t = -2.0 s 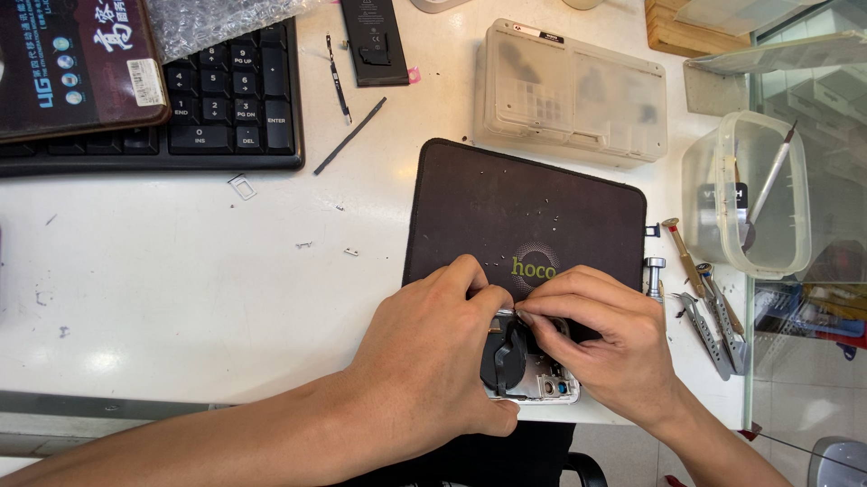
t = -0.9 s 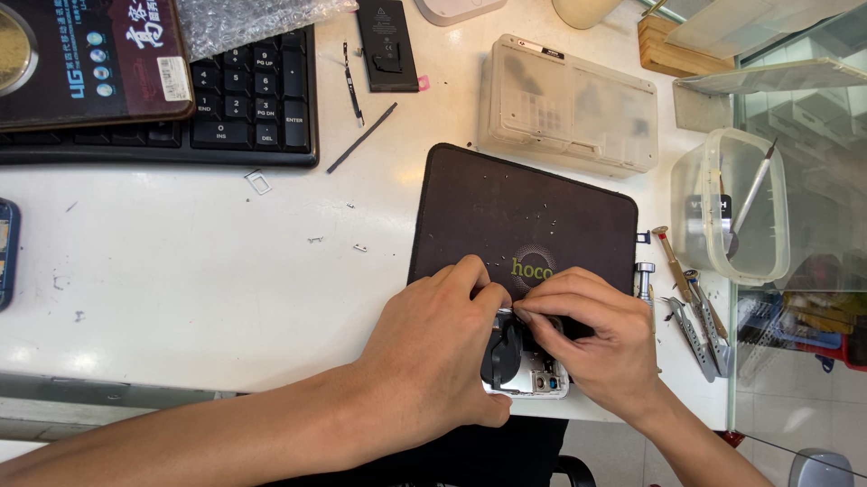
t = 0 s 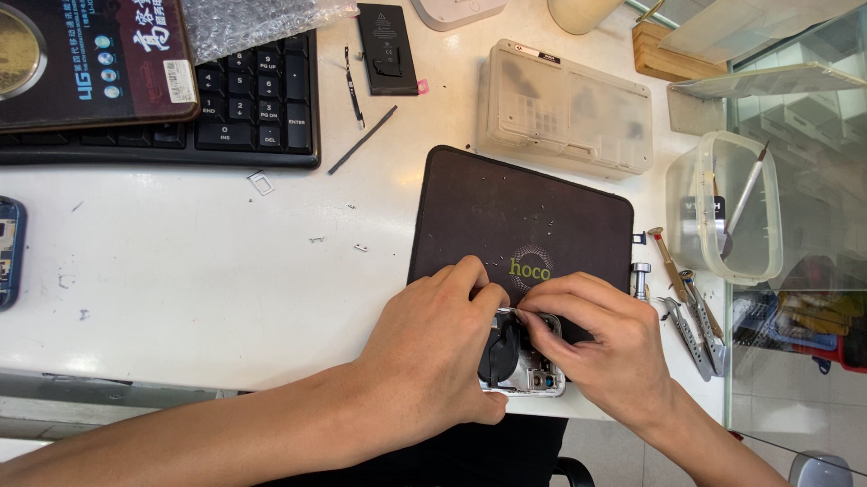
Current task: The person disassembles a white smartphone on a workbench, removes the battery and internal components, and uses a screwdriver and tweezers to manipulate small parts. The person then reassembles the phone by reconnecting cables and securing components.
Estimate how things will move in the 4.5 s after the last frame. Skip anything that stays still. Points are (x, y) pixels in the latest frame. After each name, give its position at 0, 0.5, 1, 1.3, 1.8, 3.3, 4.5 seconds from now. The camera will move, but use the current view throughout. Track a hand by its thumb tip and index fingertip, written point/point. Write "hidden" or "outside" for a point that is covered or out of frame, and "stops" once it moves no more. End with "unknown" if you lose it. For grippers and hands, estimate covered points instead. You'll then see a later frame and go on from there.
white smartphone housing: (488, 352) (485, 353) (487, 355) (487, 353) (492, 352) (505, 347) (503, 350)
left hand: (493, 416)/(482, 321) (494, 418)/(490, 308) (494, 423)/(483, 324) (494, 418)/(487, 313) (498, 414)/(492, 312) (505, 405)/(509, 301) (499, 407)/(514, 303)

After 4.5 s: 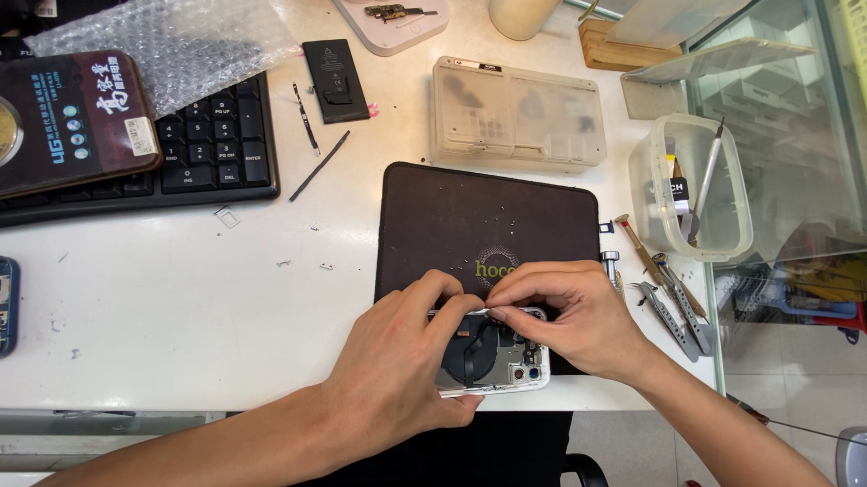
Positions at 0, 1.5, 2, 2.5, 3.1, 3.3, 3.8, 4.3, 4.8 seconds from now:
white smartphone housing: (469, 352) (462, 360) (465, 371) (465, 373) (464, 372) (464, 372) (460, 371) (444, 387) (447, 380)
curved metal tweezers: (668, 321) (680, 321) (617, 319) (563, 329) (564, 328) (567, 335) (710, 275) (673, 312) (690, 320)
left hand: (470, 409)/(475, 306) (455, 412)/(471, 313) (462, 424)/(472, 320) (460, 427)/(471, 324) (461, 423)/(469, 326) (464, 424)/(470, 329) (455, 423)/(467, 325) (433, 438)/(452, 346) (439, 431)/(459, 339)
right hand: (500, 317)/(491, 305) (663, 322)/(676, 306) (568, 338)/(591, 299) (515, 337)/(525, 317) (511, 336)/(526, 317) (507, 339)/(525, 319) (648, 294)/(658, 271) (640, 330)/(647, 289) (568, 301)/(571, 286)

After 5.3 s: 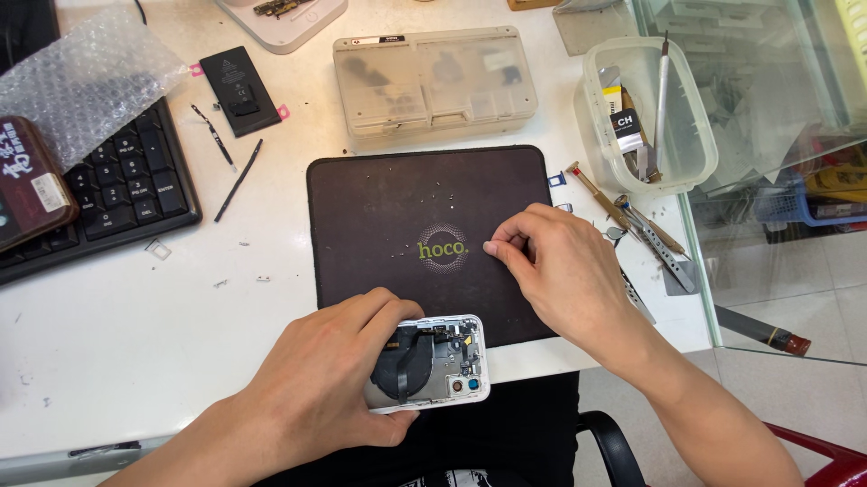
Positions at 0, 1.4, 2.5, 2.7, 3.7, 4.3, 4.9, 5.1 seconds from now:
tiny silver side button: (485, 246) (489, 286) (437, 305) (436, 306) (433, 308) (436, 306) hidden hidden
left hand: (405, 419)/(416, 320) (406, 424)/(428, 310) (418, 424)/(430, 308) (420, 421)/(431, 306) (423, 426)/(424, 314) (419, 424)/(428, 310) stops
right hand: (494, 249)/(504, 251) (502, 283)/(488, 287) (446, 310)/(442, 303) (445, 314)/(441, 303) (440, 320)/(436, 307) (447, 314)/(440, 305) (452, 316)/(452, 301) (449, 313)/(451, 298)

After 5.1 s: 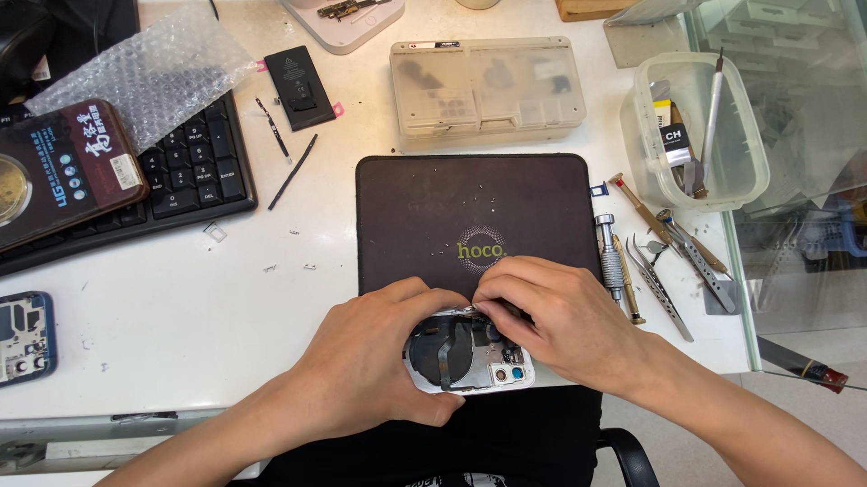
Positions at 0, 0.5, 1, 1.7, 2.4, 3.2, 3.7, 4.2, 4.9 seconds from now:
curved metal tweezers: (660, 292) (660, 292) (660, 292) (660, 292) (660, 292) (660, 292) (656, 282) (546, 283) (534, 310)
left hand: (454, 412)/(465, 305) (451, 412)/(462, 308) (448, 412)/(459, 310) (445, 409)/(454, 309) (446, 409)/(455, 307) (437, 404)/(455, 301) (436, 408)/(463, 302) (445, 414)/(470, 306) (448, 413)/(465, 308)
right hand: (482, 311)/(485, 297) (481, 315)/(484, 305) (481, 316)/(483, 304) (478, 316)/(476, 304) (478, 306)/(470, 299) (585, 252)/(577, 230) (660, 296)/(668, 276) (524, 305)/(532, 280) (509, 317)/(515, 297)

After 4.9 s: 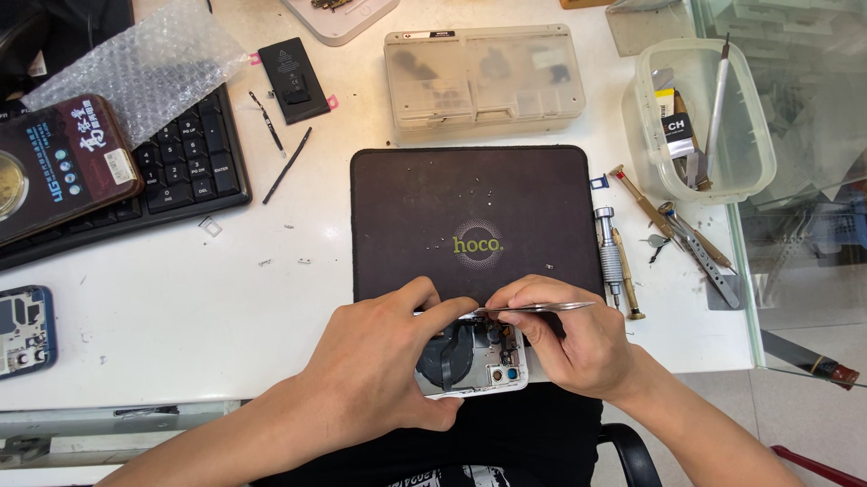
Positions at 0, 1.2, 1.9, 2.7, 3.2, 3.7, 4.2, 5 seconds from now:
curved metal tweezers: (535, 308) (547, 297) (639, 276) (616, 263) (597, 269) (592, 278) stops
tiny metal clip: (546, 264) (546, 264) (546, 264) (546, 264) (546, 264) (546, 262) (546, 270) (517, 337)
left hand: (448, 412)/(466, 305) (449, 413)/(466, 308) (439, 409)/(470, 309) (479, 358)/(480, 310) (481, 337)/(481, 309) (479, 340)/(481, 316) (485, 337)/(480, 325) (484, 354)/(493, 334)
right hand: (511, 314)/(517, 295) (518, 306)/(527, 289) (605, 295)/(605, 258) (618, 282)/(626, 256) (591, 287)/(608, 262) (549, 274)/(553, 258) (550, 277)/(560, 266) (522, 342)/(531, 331)

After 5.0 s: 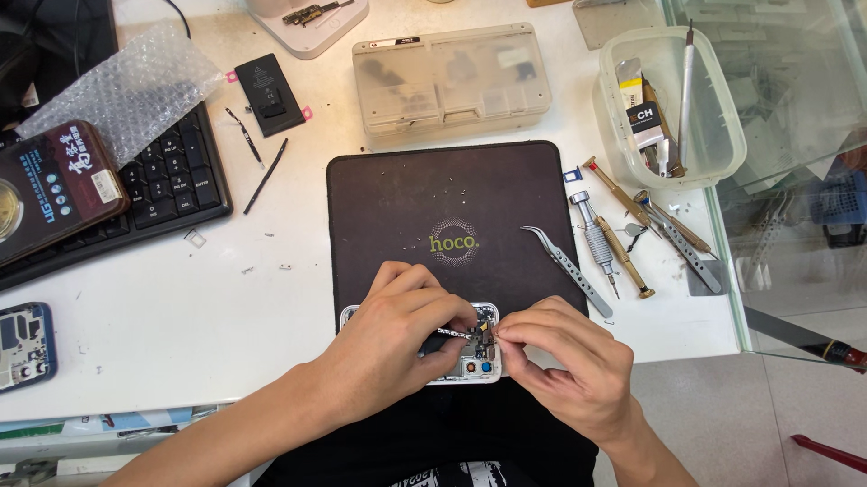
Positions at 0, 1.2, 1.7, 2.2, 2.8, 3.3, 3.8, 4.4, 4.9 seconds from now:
tiny metal clip: (494, 333) (478, 337) (475, 337) hidden hidden hidden hidden hidden hidden
left hand: (462, 351)/(469, 331) (470, 354)/(468, 339) (469, 352)/(467, 337) (467, 353)/(467, 338) (465, 349)/(466, 332) (467, 349)/(465, 335) (465, 348)/(465, 334) (464, 348)/(462, 329) (450, 338)/(452, 313)
right hand: (498, 337)/(504, 326) (481, 343)/(486, 332) (479, 345)/(482, 334) (476, 346)/(480, 336) (481, 341)/(481, 331) (480, 340)/(483, 333) (480, 349)/(477, 336) (481, 346)/(482, 329) (492, 330)/(487, 311)

